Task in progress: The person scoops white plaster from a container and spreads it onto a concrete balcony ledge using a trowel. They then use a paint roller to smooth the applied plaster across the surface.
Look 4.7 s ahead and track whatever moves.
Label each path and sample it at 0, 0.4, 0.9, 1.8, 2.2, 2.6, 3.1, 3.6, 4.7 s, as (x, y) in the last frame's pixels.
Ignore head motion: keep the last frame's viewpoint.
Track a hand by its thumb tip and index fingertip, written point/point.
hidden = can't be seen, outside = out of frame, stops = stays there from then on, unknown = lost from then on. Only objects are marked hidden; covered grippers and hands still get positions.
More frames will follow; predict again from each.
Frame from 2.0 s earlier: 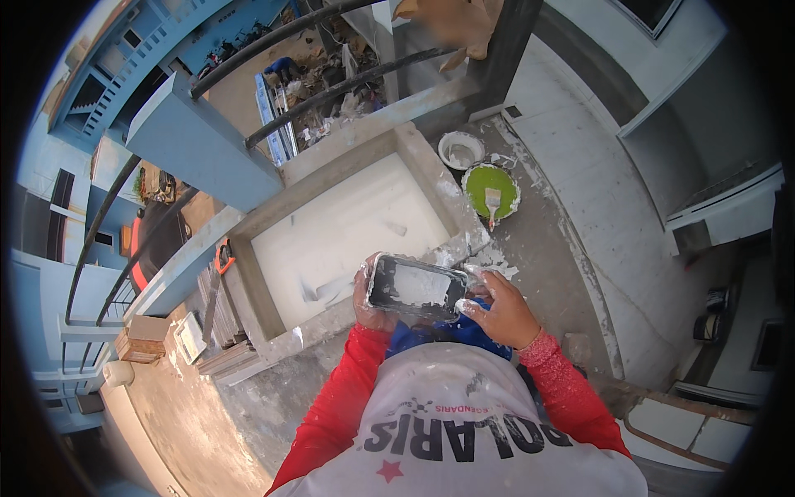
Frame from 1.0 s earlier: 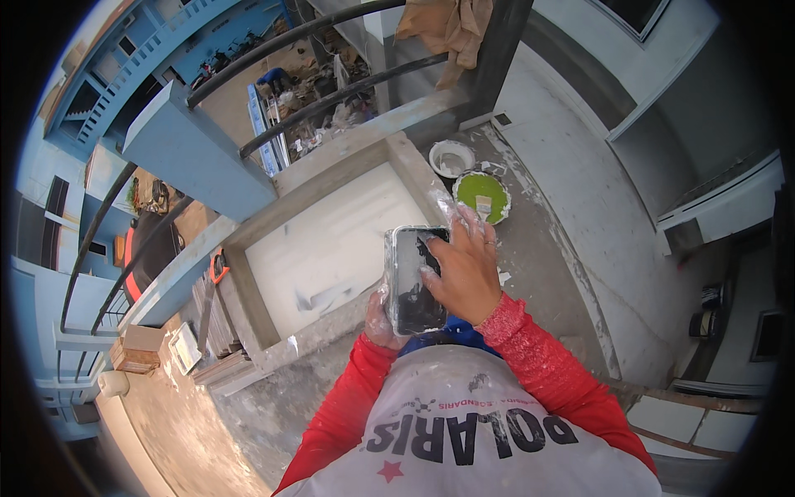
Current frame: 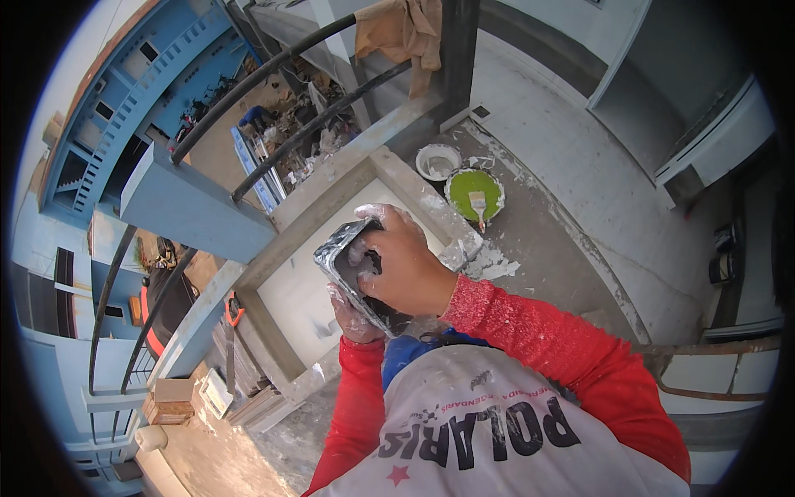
black rectangular plastic container: (365, 276) (365, 282) (365, 279) (384, 282) (391, 277) (399, 277) (409, 287) (411, 284) (409, 275)
left hand: (327, 288)/(349, 248) (324, 293)/(347, 250) (326, 289)/(347, 250) (340, 282)/(364, 246) (353, 277)/(378, 246) (360, 276)/(390, 248) (364, 276)/(397, 250) (369, 274)/(394, 255) (391, 270)/(413, 250)
right hand: (363, 277)/(358, 250) (367, 278)/(363, 251) (369, 284)/(365, 249) (403, 282)/(391, 253) (406, 292)/(398, 276) (400, 285)/(403, 274) (415, 279)/(413, 272) (415, 275)/(406, 262) (451, 277)/(437, 267)

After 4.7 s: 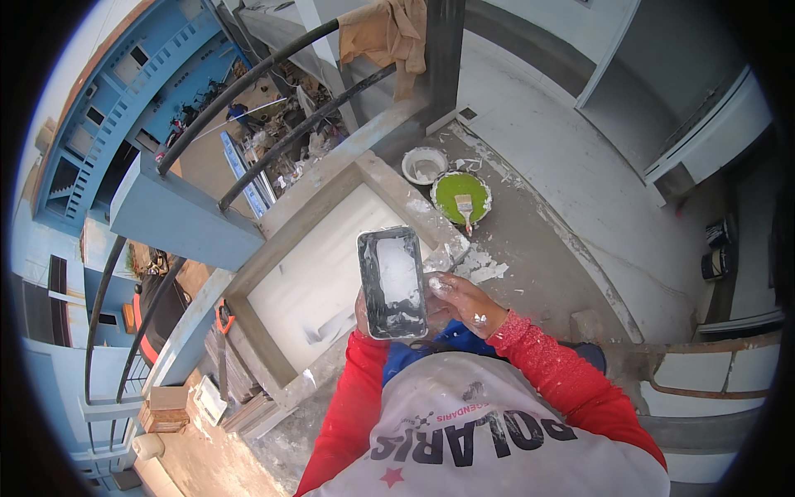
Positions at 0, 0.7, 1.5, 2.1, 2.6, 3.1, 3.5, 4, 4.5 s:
black rectangular plastic container: (393, 283) (516, 266) (474, 302) (452, 295) (477, 294) (444, 297) (421, 292) (418, 302) (417, 300)
left hand: (374, 279)/(395, 259) (379, 355)/(369, 347) (396, 305)/(385, 294) (399, 308)/(388, 294) (403, 306)/(393, 291) (433, 300)/(428, 293) (415, 301)/(411, 294) (406, 306)/(409, 303) (407, 299)/(404, 286)
right hand: (433, 285)/(420, 276) (512, 283)/(530, 269) (478, 301)/(473, 307) (471, 300)/(471, 308) (493, 299)/(473, 292) (464, 295)/(451, 296) (432, 295)/(431, 285) (428, 298)/(432, 289) (439, 278)/(445, 271)

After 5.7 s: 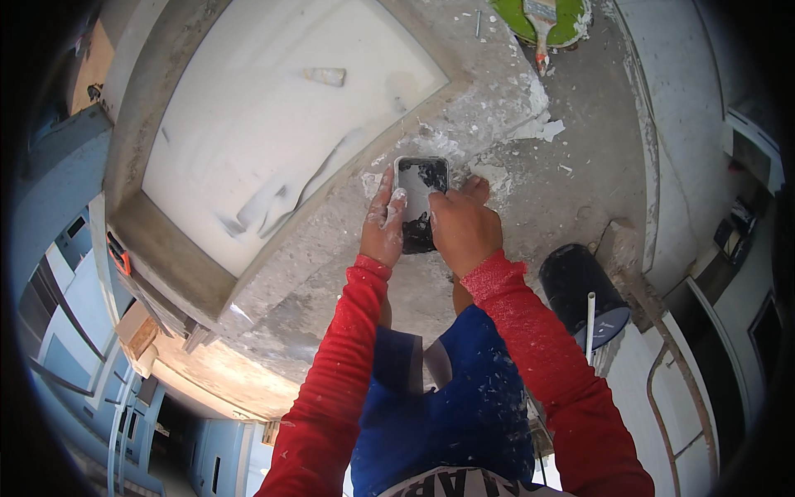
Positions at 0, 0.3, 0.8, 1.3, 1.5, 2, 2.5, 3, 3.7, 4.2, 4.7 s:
narrow putty knife: (440, 166) (425, 180) (424, 178) (423, 193) (428, 180) (433, 207) (436, 194) (454, 186) (462, 200) (455, 202) (453, 203)
left hand: (400, 198)/(389, 170) (397, 194)/(390, 166) (400, 192)/(392, 163) (401, 196)/(391, 165) (405, 198)/(393, 168) (411, 202)/(396, 172) (414, 205)/(396, 174) (402, 207)/(381, 183) (411, 195)/(394, 165) stops
right hand: (439, 218)/(440, 209) (438, 196)/(442, 188) (437, 191)/(442, 187) (438, 201)/(441, 192) (440, 201)/(444, 194) (441, 209)/(441, 195) (446, 203)/(446, 194) (460, 197)/(463, 183) (439, 216)/(456, 192) (438, 221)/(447, 198) (439, 218)/(448, 193)

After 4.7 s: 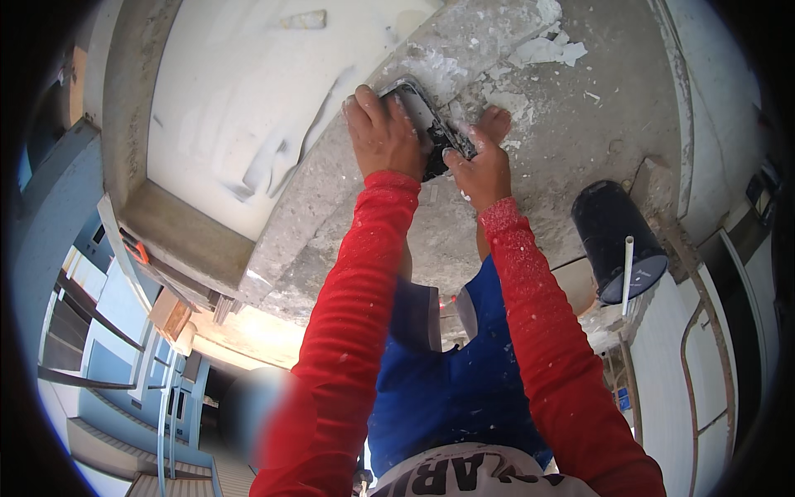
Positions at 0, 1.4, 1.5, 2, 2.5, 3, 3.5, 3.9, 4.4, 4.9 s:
black rectangular plastic container: (424, 127) (412, 134) (403, 133) (388, 141) (388, 149) (392, 137) (396, 140) (396, 135) (395, 143) (396, 145)
narrow putty knife: (462, 132) (459, 131) (458, 132) (435, 144) (438, 161) (384, 127) (385, 127) (385, 127) (392, 124) (393, 126)
left hand: (416, 132)/(382, 94) (404, 137)/(383, 115) (380, 147)/(366, 135) (375, 163)/(371, 133) (363, 164)/(348, 128) (362, 134)/(361, 107) (363, 130)/(368, 109) stops
right hand: (448, 150)/(456, 122) (443, 153)/(453, 127) (439, 153)/(451, 127) (420, 171)/(431, 146) (440, 179)/(442, 157) (387, 149)/(389, 136) (397, 174)/(396, 168) (391, 154)/(389, 142) (401, 145)/(406, 135) (402, 139)/(402, 133)

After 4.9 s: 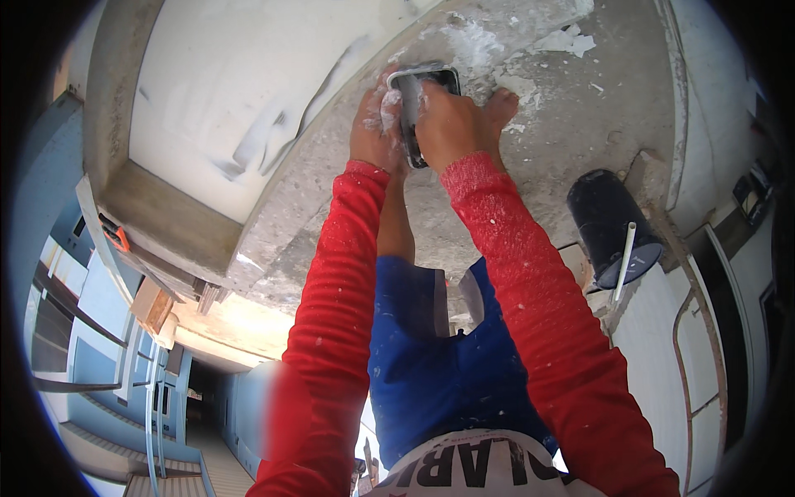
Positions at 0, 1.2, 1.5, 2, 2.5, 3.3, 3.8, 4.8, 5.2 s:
black rectangular plastic container: (424, 114) (427, 111) (429, 113) (432, 106) (434, 145) outside outside outside outside
left hand: (396, 92)/(395, 69) (394, 94)/(398, 71) (397, 96)/(393, 72) (394, 93)/(394, 70) (389, 120)/(403, 112) outside outside outside outside
right hand: (429, 109)/(428, 103) (426, 109)/(425, 96) (441, 143)/(432, 133) (444, 137)/(438, 129) (432, 184)/(425, 176) outside outside outside outside

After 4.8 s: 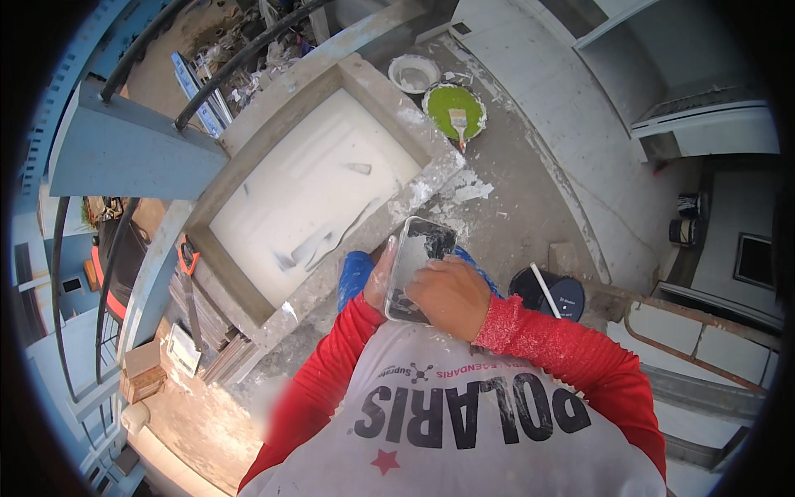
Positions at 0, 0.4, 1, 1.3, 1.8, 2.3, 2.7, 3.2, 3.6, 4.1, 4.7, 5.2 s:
left hand: (392, 241)/(424, 240) (386, 244)/(418, 240) (384, 241)/(422, 238) (386, 237)/(421, 236) (389, 235)/(420, 234) (385, 234)/(418, 232) (390, 236)/(418, 233) (386, 242)/(413, 239) (378, 242)/(414, 238) (377, 240)/(411, 235) (369, 243)/(399, 228) (370, 244)/(399, 229)
right hand: (425, 291)/(425, 289) (416, 267)/(415, 263) (416, 290)/(413, 283) (441, 252)/(440, 244) (442, 244)/(440, 239) (441, 268)/(446, 266) (439, 248)/(440, 242) (441, 276)/(439, 271) (425, 296)/(425, 294) (426, 286)/(426, 281) (431, 248)/(429, 241) (422, 262)/(420, 249)

